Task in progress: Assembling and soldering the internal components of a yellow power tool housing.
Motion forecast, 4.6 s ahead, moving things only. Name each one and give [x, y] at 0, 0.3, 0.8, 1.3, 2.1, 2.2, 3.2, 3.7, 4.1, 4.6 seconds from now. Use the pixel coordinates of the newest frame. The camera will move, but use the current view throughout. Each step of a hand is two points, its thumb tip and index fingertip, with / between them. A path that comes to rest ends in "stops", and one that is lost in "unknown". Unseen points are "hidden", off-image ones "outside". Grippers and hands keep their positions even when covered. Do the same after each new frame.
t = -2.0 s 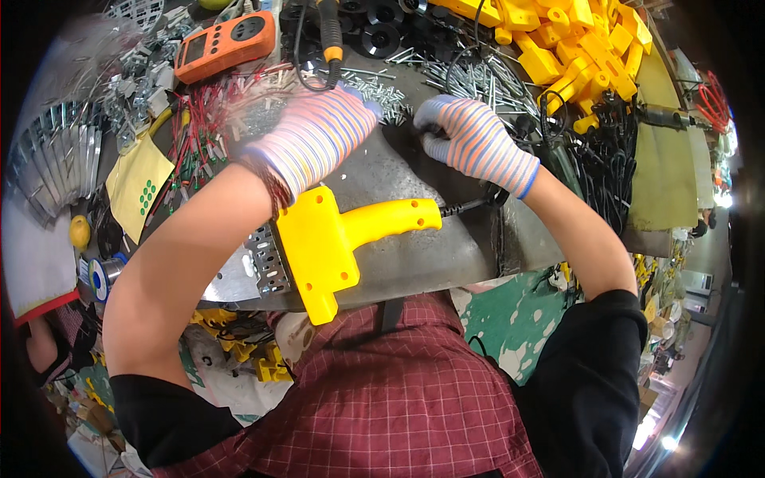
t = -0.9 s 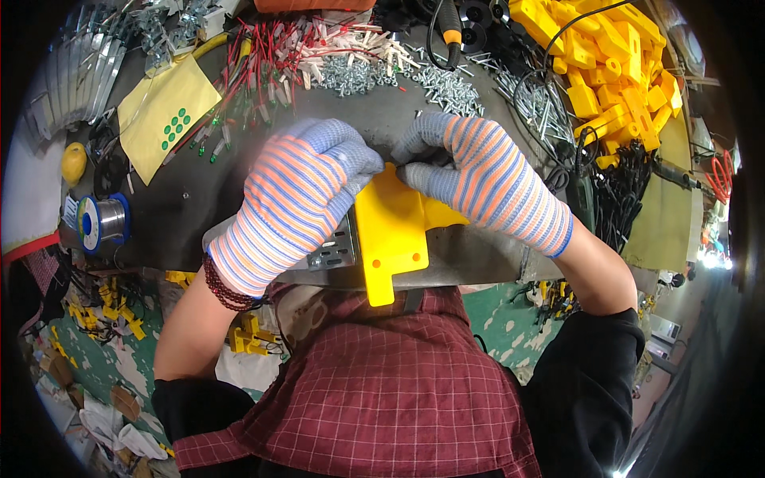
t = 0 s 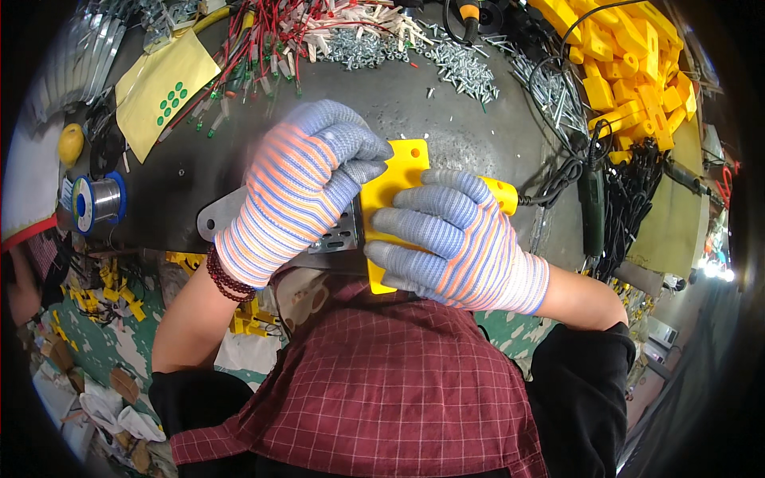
short silver screw: hidden hidden hidden hidden [526, 125] [538, 190] hidden hidden [500, 203] [500, 203]
left hand: [369, 169]/[375, 153] [345, 153]/[350, 138] [354, 163]/[361, 140] [357, 161]/[357, 135] [414, 84]/[421, 72] [411, 78]/[420, 67] [485, 188]/[476, 183] [466, 199]/[473, 169] [505, 77]/[504, 63] [484, 77]/[492, 66]
right hand: [403, 268]/[387, 249] [442, 99]/[440, 78] [469, 210]/[468, 188] [444, 269]/[438, 241] [527, 134]/[526, 121] [534, 198]/[532, 184] [480, 220]/[487, 207] [486, 226]/[484, 209] [563, 127]/[567, 126] [547, 112]/[556, 115]

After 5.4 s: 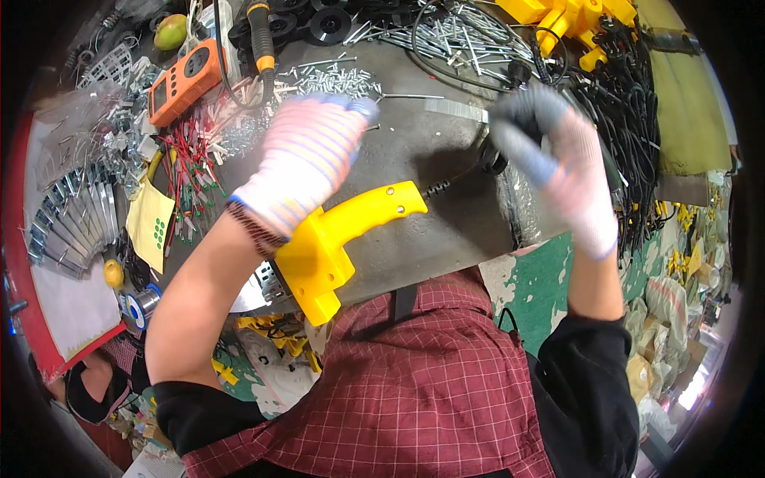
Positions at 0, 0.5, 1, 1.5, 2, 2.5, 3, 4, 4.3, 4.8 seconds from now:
yellow power tool with metal plate: [317, 249] [317, 249] [317, 249] [317, 249] [316, 240] [316, 236] [328, 234] [336, 245] [345, 267] [373, 268]
dark green electric screwdriver: [601, 153] [601, 153] [601, 153] [601, 153] [644, 106] [479, 150] [421, 147] [468, 245] [619, 239] [246, 372]
long silver bolt: [371, 128] [319, 173] hidden hidden hidden hidden hidden hidden hidden hidden
long silver bolt: [460, 110] [370, 252] [362, 257] hidden hidden hidden hidden hidden hidden hidden
left hand: [347, 139]/[355, 116] [318, 169]/[329, 136] [349, 204]/[343, 187] [341, 207]/[331, 190] [390, 229]/[372, 179] [394, 223]/[376, 178] [406, 224]/[390, 178] [360, 217]/[330, 169] [339, 272]/[336, 233] [369, 265]/[363, 231]
right hand: [499, 132]/[498, 117] [407, 259]/[400, 243] [385, 258]/[382, 242] [499, 194]/[505, 161] [657, 115]/[638, 93] [510, 167]/[478, 110] [437, 158]/[438, 53] [453, 200]/[457, 156] [630, 180]/[570, 172] [268, 426]/[166, 314]

